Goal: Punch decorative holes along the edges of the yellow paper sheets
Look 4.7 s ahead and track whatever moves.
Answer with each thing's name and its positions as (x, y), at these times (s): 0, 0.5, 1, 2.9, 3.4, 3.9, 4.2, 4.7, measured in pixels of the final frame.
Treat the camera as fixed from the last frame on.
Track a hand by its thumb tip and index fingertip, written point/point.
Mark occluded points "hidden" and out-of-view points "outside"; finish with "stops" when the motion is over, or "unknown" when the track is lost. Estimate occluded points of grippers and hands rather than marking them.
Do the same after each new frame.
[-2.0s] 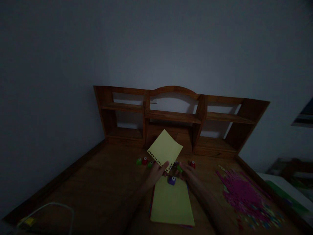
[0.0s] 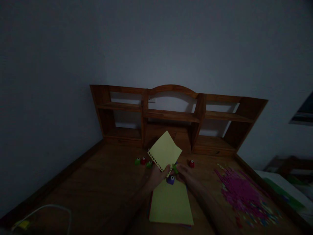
yellow paper sheet with punched edges: (165, 152) (164, 152) (165, 152) (171, 157) (172, 156) (172, 156) (170, 155) (169, 154)
left hand: (171, 167)/(168, 161) (170, 166)/(169, 161) (171, 167)/(169, 160) (171, 166)/(172, 165) (172, 166)/(172, 169) stops

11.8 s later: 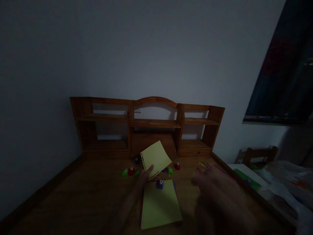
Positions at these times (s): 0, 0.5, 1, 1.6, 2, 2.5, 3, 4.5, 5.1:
yellow paper sheet with punched edges: (156, 159) (154, 158) (151, 158) (143, 154) (140, 154) (144, 152) (143, 152) (138, 151) (134, 154)
left hand: (155, 166)/(157, 168) (152, 162)/(156, 166) (147, 160)/(156, 167) (141, 159)/(145, 169) (144, 161)/(146, 168) (151, 167)/(150, 163) (154, 169)/(152, 163) (144, 161)/(145, 164) (141, 163)/(142, 164)

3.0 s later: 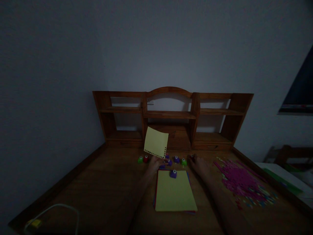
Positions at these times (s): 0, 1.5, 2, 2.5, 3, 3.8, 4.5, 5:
yellow paper sheet with punched edges: (156, 142) (151, 141) (148, 143) (154, 142) (156, 143) (158, 143) (160, 143) (153, 143)
left hand: (167, 158)/(165, 153) (157, 151)/(159, 153) (155, 152)/(156, 154) (155, 152)/(156, 153) (158, 153)/(158, 153) (162, 155)/(161, 152) (161, 155)/(158, 148) (153, 151)/(154, 151)

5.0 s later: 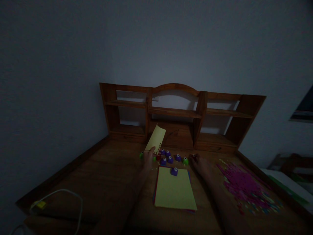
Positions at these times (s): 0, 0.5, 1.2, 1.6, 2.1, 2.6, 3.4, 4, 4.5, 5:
yellow paper sheet with punched edges: (156, 140) (153, 138) (167, 146) (167, 144) (160, 139) (159, 139) (154, 140) (154, 137) stops
purple craft punch: (163, 161) (163, 161) (163, 161) (163, 161) (163, 161) (163, 161) (163, 161) (163, 161) (163, 161) (180, 155)
left hand: (156, 147)/(156, 147) (158, 148)/(156, 145) (163, 154)/(162, 149) (164, 151)/(163, 150) (163, 150)/(163, 150) (163, 149)/(162, 150) (159, 148)/(159, 150) (156, 145)/(158, 150) stops
right hand: (192, 157)/(195, 160) (191, 156)/(196, 155) (192, 156)/(195, 151) (192, 156)/(193, 152) (191, 156)/(193, 152) (190, 157)/(191, 154) (189, 157)/(190, 157) (188, 156)/(190, 151) (165, 163)/(163, 161) (180, 153)/(180, 154)

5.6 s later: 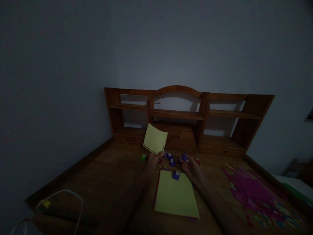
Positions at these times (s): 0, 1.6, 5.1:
yellow paper sheet with punched edges: (155, 140) (161, 143) (176, 158)
purple craft punch: (184, 159) (192, 158) (178, 165)
left hand: (163, 151)/(163, 154) (169, 156)/(166, 156) (172, 163)/(175, 163)
right hand: (186, 156)/(185, 157) (193, 154)/(188, 153) (174, 165)/(176, 166)

